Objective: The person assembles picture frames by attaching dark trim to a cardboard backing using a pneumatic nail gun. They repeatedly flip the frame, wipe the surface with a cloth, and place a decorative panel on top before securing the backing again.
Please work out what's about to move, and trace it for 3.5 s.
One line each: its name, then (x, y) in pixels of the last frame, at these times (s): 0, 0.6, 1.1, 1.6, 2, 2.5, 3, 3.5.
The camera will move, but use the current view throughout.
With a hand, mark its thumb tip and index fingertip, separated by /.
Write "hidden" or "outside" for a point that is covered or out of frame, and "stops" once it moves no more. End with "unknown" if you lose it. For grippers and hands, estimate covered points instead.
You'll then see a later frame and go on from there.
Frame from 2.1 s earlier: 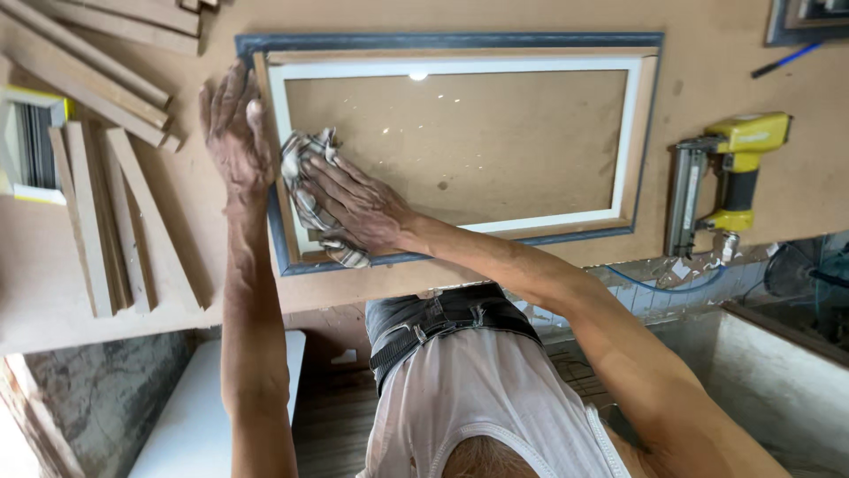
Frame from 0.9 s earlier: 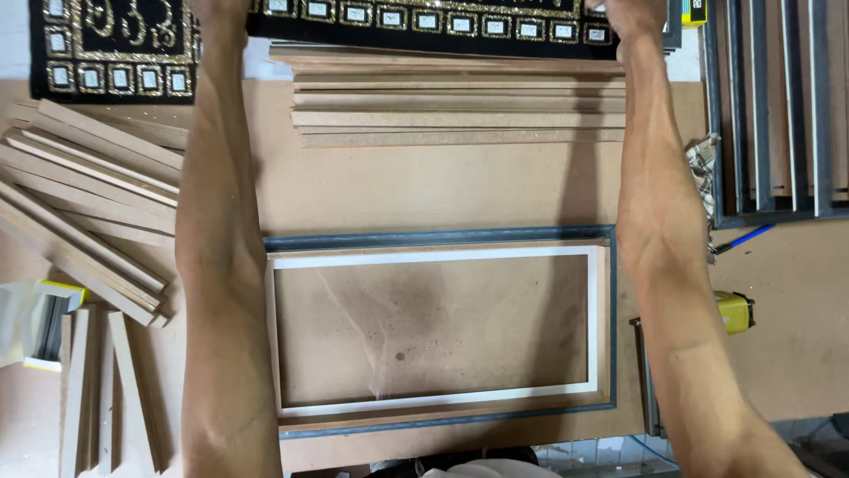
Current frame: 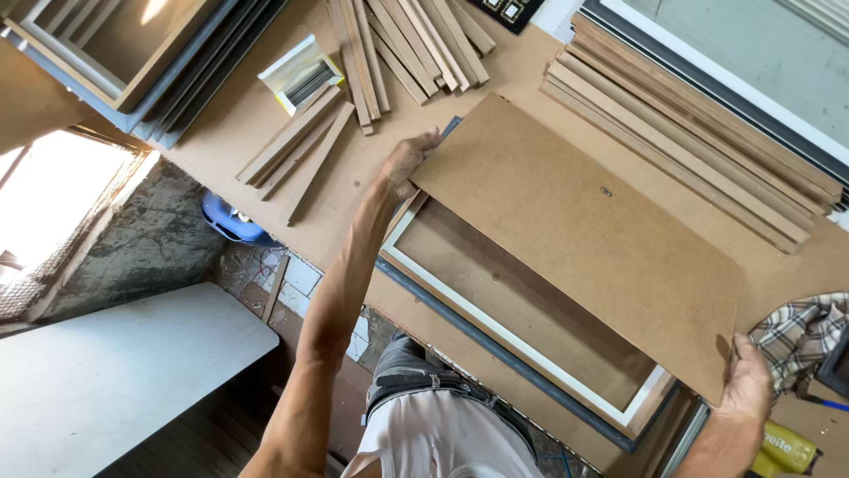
dark-edged picture frame with glass: (524, 305) (524, 305) (524, 305) (547, 275) (543, 279) (546, 289) (545, 288) (536, 278)
black and gold calligraphy panel with brown backing: (577, 239) (548, 294) (546, 284) (547, 275) (537, 276) (539, 285) (538, 285) (533, 277)
left hand: (436, 122)/(458, 133) (389, 237)/(386, 213) (401, 224)/(395, 200) (410, 224)/(403, 196) (440, 183)/(436, 149) (473, 159)/(491, 151) (480, 162)/(484, 147) (395, 295)/(379, 234)
right hand: (757, 336)/(733, 317) (667, 427)/(699, 402) (648, 402)/(685, 386) (644, 391)/(688, 378) (620, 438)/(667, 420) (608, 448)/(650, 431) (603, 445)/(647, 434) (670, 342)/(724, 319)

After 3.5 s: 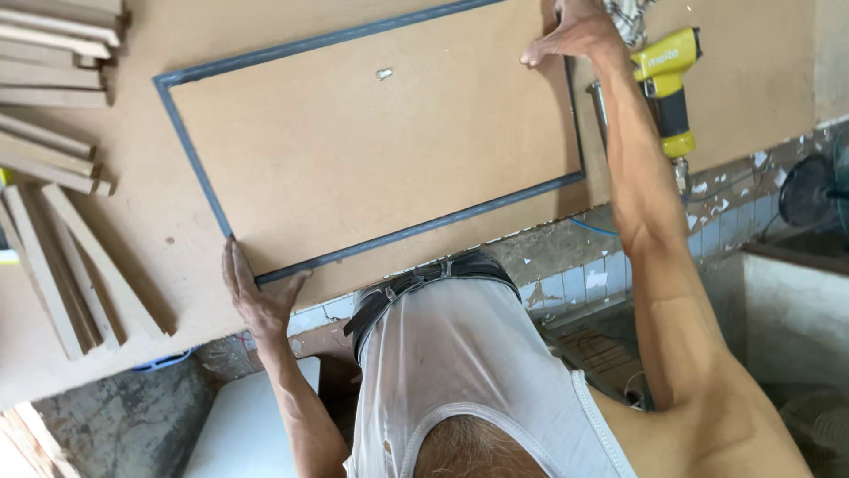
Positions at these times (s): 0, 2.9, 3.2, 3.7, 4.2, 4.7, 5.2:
dark-edged picture frame with glass: (381, 133) hidden (394, 144) (392, 144) (366, 149) (349, 150) (343, 149)
black and gold calligraphy panel with brown backing: (381, 133) hidden (388, 157) (387, 156) (365, 159) (354, 162) (351, 160)
yellow pneumatic nail gun: (661, 96) (644, 120) (626, 54) (625, 58) outside outside outside
right hand: (523, 62)/outside (665, 186)/(660, 152) (650, 140)/(646, 105) (659, 139)/(653, 102) (637, 74)/(620, 51) (612, 44)/(595, 26) (599, 51)/(587, 31)

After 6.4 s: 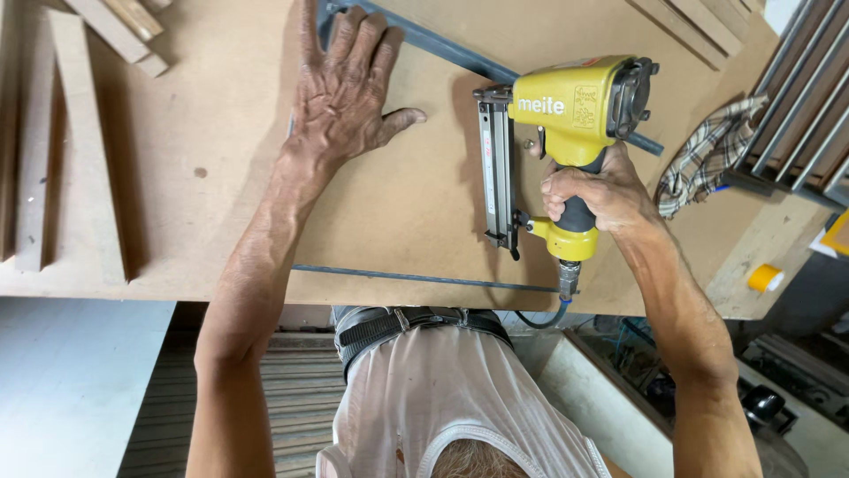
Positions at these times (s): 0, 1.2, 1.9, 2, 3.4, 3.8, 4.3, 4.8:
dark-edged picture frame with glass: (444, 173) (444, 170) (430, 172) (430, 170) (399, 182) (418, 199) (423, 194) (465, 202)
black and gold calligraphy panel with brown backing: (444, 173) (444, 170) (430, 172) (430, 170) (399, 182) (418, 199) (423, 194) (465, 202)
yellow pneumatic nail gun: (564, 139) (527, 77) (458, 88) (447, 88) (407, 212) (461, 269) (461, 273) (531, 297)
left hand: (430, 117)/(393, 30) (440, 113)/(417, 19) (371, 158)/(330, 98) (370, 159)/(332, 99) (342, 230)/(308, 200) (349, 251)/(344, 223) (340, 242)/(343, 222) (404, 256)/(409, 233)
right hand: (549, 186)/(544, 151) (517, 141)/(507, 107) (469, 151)/(447, 111) (459, 151)/(435, 111) (426, 265)/(406, 229) (466, 312)/(455, 288) (464, 313)/(451, 295) (525, 331)/(516, 306)

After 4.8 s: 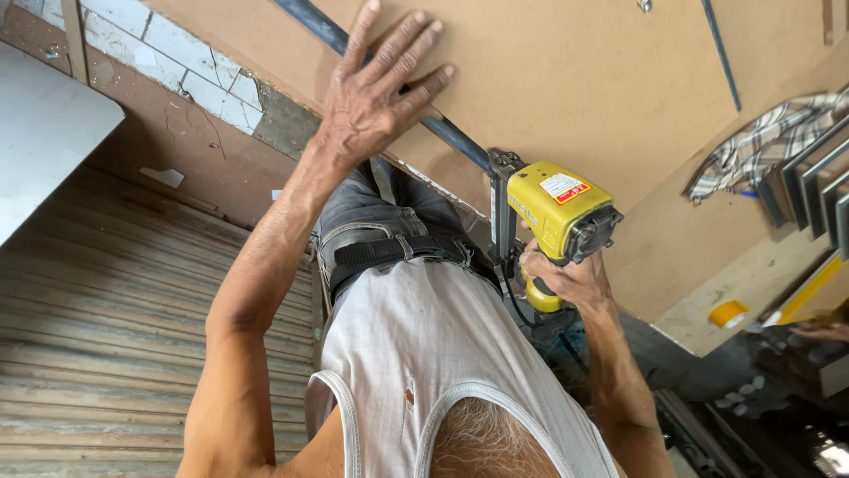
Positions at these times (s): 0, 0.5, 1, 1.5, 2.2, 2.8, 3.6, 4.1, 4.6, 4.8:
dark-edged picture frame with glass: (531, 60) (550, 90) (554, 100) (455, 96) (464, 96) (519, 11) (785, 150) outside outside outside
black and gold calligraphy panel with brown backing: (531, 60) (550, 90) (555, 100) (456, 96) (465, 97) (522, 13) (788, 152) outside outside outside
yellow pneumatic nail gun: (550, 219) (545, 220) (573, 249) (597, 288) (627, 297) (656, 247) stops
left hand: (424, 114)/(447, 76) (459, 134)/(486, 118) (459, 140)/(484, 119) (520, 203)/(556, 196) (528, 206)/(555, 198) outside outside (557, 178)/(600, 138) (507, 225)/(520, 192) (539, 216)/(551, 184)
right hand: (529, 256)/(529, 225) (523, 259)/(526, 249) (545, 283)/(549, 262) (562, 311)/(572, 287) (599, 317)/(603, 293) (602, 198)/(619, 186) (585, 294)/(584, 300) outside outside outside

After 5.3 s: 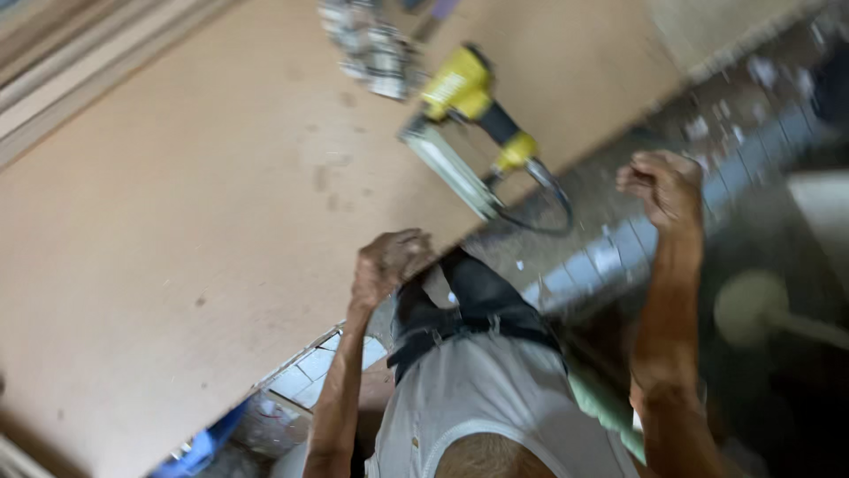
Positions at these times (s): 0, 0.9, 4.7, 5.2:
left hand: (417, 248)/(416, 230) (730, 240)/(729, 235) unknown
right hand: (642, 158)/(639, 156) (836, 231)/(828, 233) outside outside

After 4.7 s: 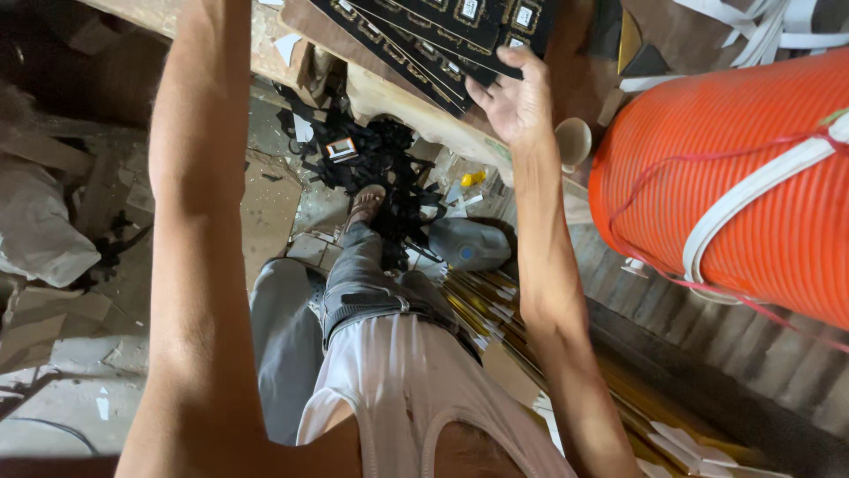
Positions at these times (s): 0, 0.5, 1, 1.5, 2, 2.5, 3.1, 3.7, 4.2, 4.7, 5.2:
stack of black and gold calligraphy panels: (444, 29) (450, 31) outside (401, 173) (406, 396) outside outside outside outside hidden hidden
right hand: (508, 54)/(507, 50) (511, 51)/(513, 47) (548, 29)/(556, 10) (536, 94)/(551, 47) (377, 213)/(375, 179) (213, 457)/(192, 444) outside outside outside outside unknown

